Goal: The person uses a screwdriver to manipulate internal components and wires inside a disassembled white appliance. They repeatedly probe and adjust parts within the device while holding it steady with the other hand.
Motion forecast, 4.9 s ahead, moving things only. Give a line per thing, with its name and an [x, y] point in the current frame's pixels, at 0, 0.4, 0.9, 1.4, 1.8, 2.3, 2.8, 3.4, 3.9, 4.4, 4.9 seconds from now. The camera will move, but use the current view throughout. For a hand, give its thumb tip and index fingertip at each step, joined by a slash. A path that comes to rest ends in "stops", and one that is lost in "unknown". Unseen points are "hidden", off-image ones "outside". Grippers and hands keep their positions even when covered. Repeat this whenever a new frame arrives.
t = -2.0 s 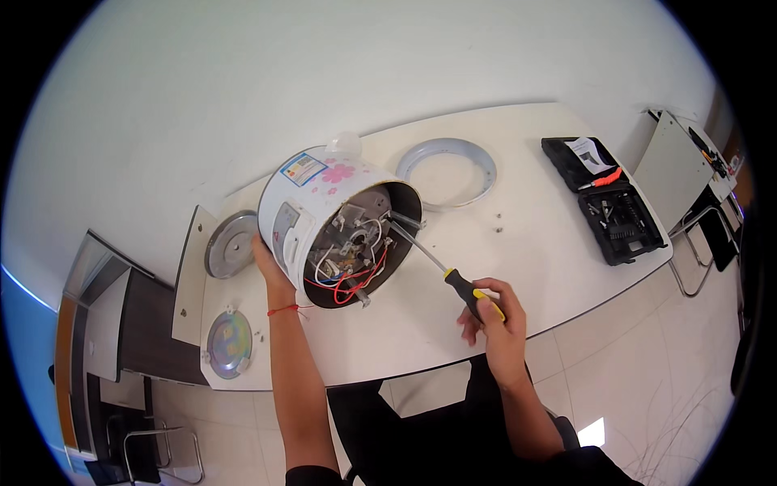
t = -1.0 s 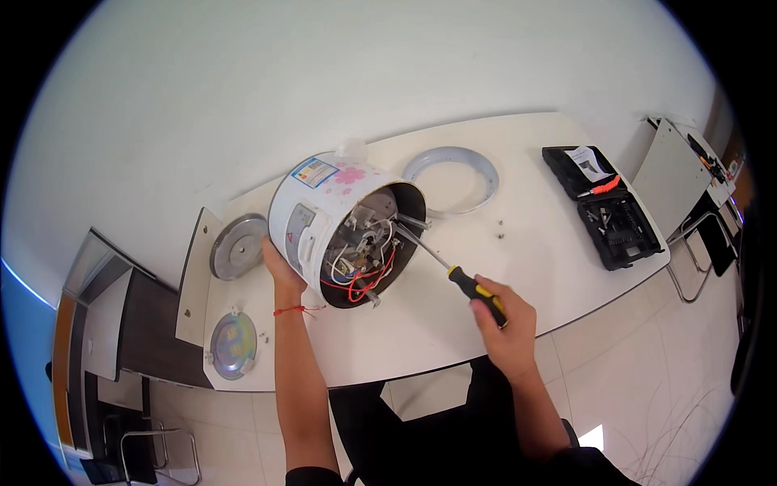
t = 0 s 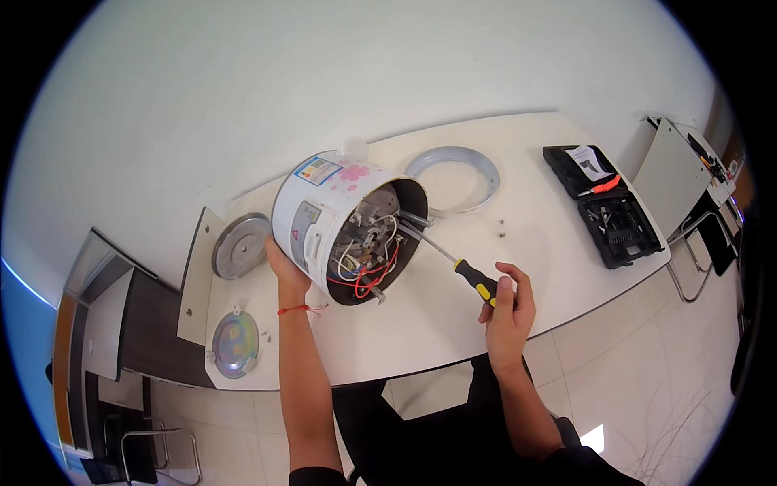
right hand: [484, 289]/[499, 267] [498, 281]/[519, 254] [491, 277]/[499, 266] [497, 279]/[500, 259] [485, 288]/[494, 266] [481, 288]/[496, 267] [479, 287]/[482, 274] [473, 299]/[485, 283] stops

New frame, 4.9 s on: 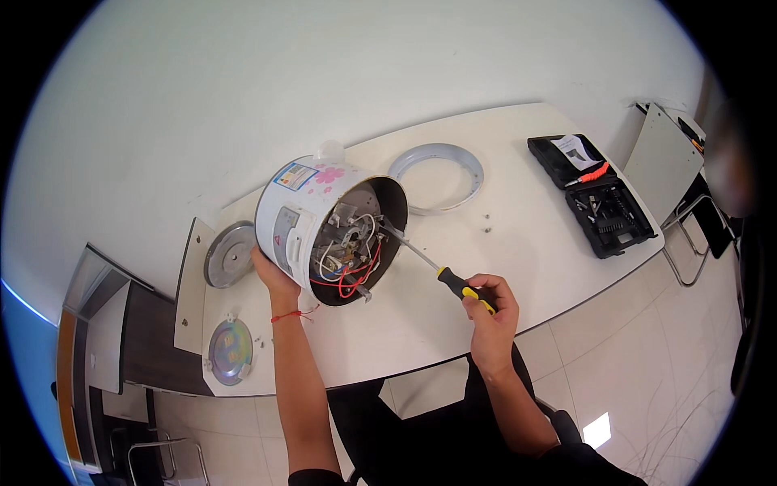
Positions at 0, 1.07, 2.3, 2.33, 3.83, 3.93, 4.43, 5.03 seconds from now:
black and yellow screwdriver: [443, 275] [509, 274] [554, 306] [557, 304] [406, 219] [402, 222] [497, 199] [520, 200]
bent metal bracket: [393, 227] [393, 227] [393, 227] [393, 227] [390, 226] [390, 228] [470, 208] [509, 205]
small screw: [380, 222] [450, 216] [451, 282] [456, 278] [487, 216] stops
left hand: [258, 239]/[274, 217] [245, 245]/[260, 228] [452, 287]/[447, 278] [454, 286]/[450, 277] [329, 280]/[266, 234] [329, 280]/[274, 230] stops
right hand: [465, 297]/[471, 284] [533, 297]/[532, 287] [584, 316]/[575, 316] [585, 315]/[576, 315] [402, 245]/[415, 236] [401, 242]/[414, 235] [482, 220]/[485, 210] [520, 217]/[525, 210]

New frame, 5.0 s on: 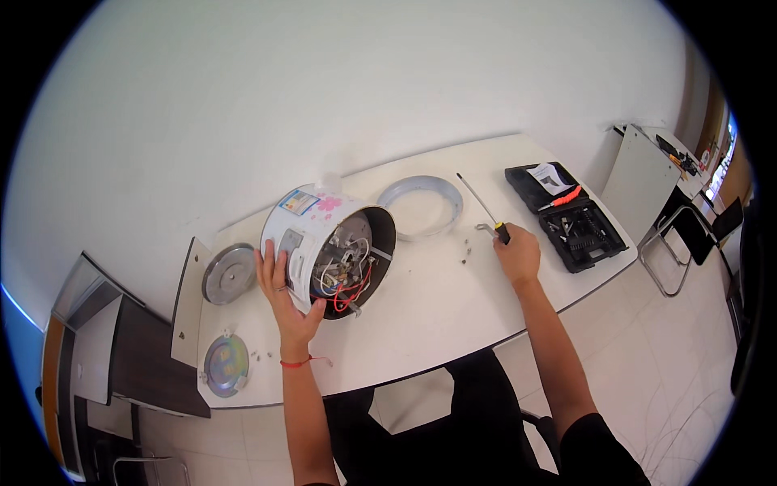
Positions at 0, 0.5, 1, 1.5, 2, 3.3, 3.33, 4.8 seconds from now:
white floral rice cooker: [328, 252] [328, 251] [327, 256] [314, 258] [313, 262] [333, 258] stops
black and yellow screwdriver: [498, 225] [494, 253] [398, 316] [412, 323] [392, 325] [389, 331] [389, 331] [402, 319]
left hand: [328, 297]/[282, 250] [325, 296]/[274, 249] [314, 299]/[264, 246] [271, 301]/[251, 267] [281, 318]/[267, 301] [305, 305]/[268, 249] [304, 305]/[268, 250] [252, 258]/[273, 251]
right hand: [498, 240]/[503, 234] [491, 274]/[489, 260] [416, 345]/[413, 320] [429, 354]/[426, 322] [417, 361]/[410, 325] [405, 364]/[409, 333] [403, 366]/[408, 334] [430, 342]/[432, 326]

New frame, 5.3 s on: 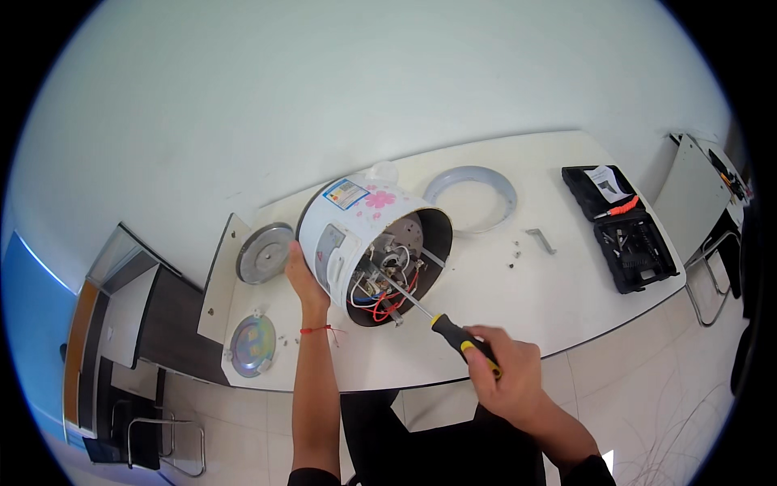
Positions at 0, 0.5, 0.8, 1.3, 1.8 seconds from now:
right hand: [467, 351]/[469, 331] [450, 336]/[467, 353] [447, 340]/[478, 352] [455, 344]/[485, 356] [452, 343]/[476, 351]

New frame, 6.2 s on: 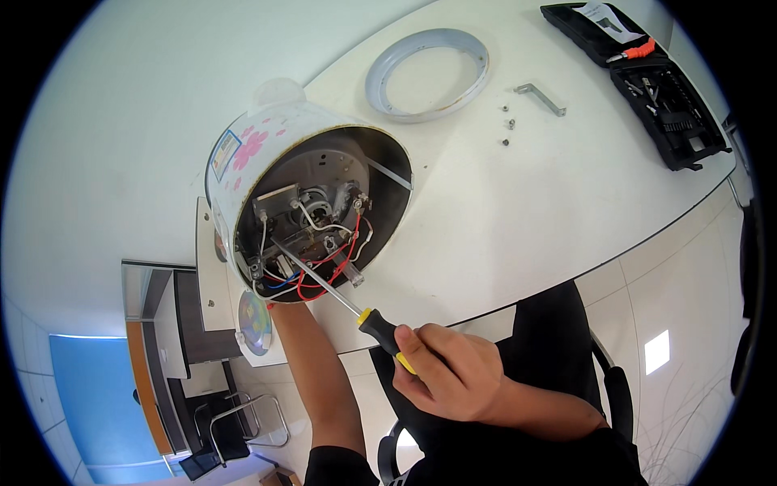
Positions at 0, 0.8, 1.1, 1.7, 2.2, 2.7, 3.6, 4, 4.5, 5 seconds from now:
white floral rice cooker: hidden hidden hidden [328, 173] [324, 172] [320, 174] [311, 173] [310, 174] [315, 178] [314, 179]
black and yellow screwdriver: [368, 320] [369, 312] [370, 309] [411, 244] [409, 241] [419, 215] [413, 176] [391, 193] [396, 226] [391, 231]
right hand: [413, 351]/[403, 330] [404, 354]/[418, 327] [406, 344]/[416, 322] [427, 273]/[473, 282] [430, 283]/[484, 271] [438, 254]/[482, 235] [468, 191]/[484, 185] [452, 217]/[466, 202] [419, 255]/[460, 253] [417, 266]/[462, 266]

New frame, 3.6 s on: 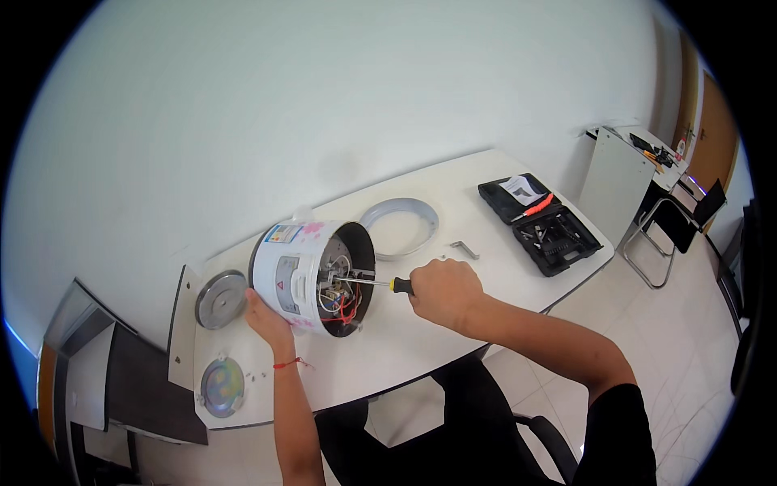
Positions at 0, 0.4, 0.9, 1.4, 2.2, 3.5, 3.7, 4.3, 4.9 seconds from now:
white floral rice cooker: [313, 277] [311, 278] [313, 282] [313, 283] [310, 279] [316, 290] [313, 292] [312, 293] [312, 285]
black and yellow screwdriver: [395, 284] [390, 286] [390, 303] [387, 305] [392, 293] [382, 325] [380, 334] [380, 336] [401, 288]
left hand: [246, 290]/[271, 288] [245, 287]/[267, 285] [244, 289]/[265, 283] [242, 288]/[264, 282] [243, 292]/[267, 288] [239, 292]/[257, 277] [239, 291]/[255, 276] [238, 292]/[254, 277] [245, 296]/[258, 284]
right hand: [424, 294]/[432, 292] [420, 299]/[427, 292] [404, 315]/[421, 322] [402, 322]/[422, 328] [415, 307]/[427, 306] [418, 333]/[398, 336] [407, 357]/[390, 344] [403, 356]/[393, 338] [418, 307]/[436, 308]

